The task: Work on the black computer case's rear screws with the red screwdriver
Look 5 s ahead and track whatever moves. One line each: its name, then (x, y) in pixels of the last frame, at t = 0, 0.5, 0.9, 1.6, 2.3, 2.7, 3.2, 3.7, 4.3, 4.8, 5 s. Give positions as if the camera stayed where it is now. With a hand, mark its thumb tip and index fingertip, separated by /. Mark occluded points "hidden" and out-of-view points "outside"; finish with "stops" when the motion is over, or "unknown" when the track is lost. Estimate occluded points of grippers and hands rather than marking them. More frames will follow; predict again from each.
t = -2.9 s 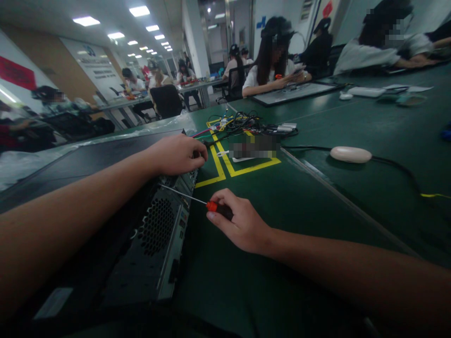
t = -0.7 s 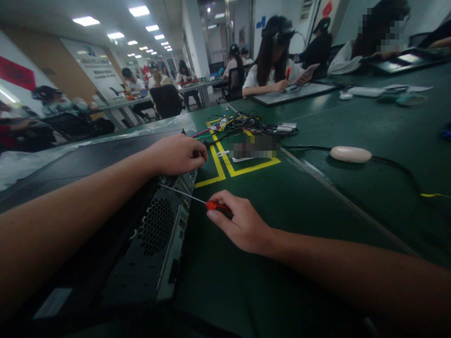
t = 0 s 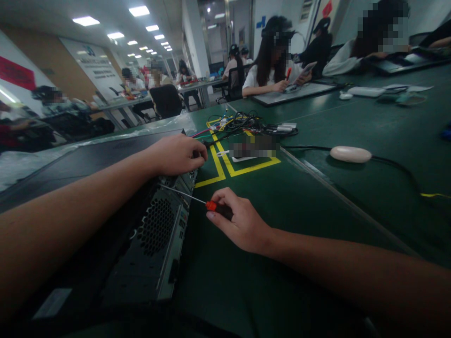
left hand: (203, 161)/(204, 162) (203, 161)/(204, 162) (202, 161)/(204, 162) (202, 160)/(204, 162) (203, 161)/(204, 162) (202, 161)/(203, 162) (201, 160)/(202, 162) (194, 151)/(195, 130) (187, 153)/(190, 140) (184, 152)/(191, 140) (184, 151)/(191, 138)
right hand: (207, 214)/(211, 206) (207, 214)/(212, 207) (207, 214)/(211, 207) (207, 216)/(211, 205) (207, 214)/(212, 206) (207, 214)/(211, 207) (204, 215)/(210, 206) (206, 211)/(211, 204) (205, 217)/(211, 206) (209, 210)/(212, 204) (210, 205)/(210, 203)

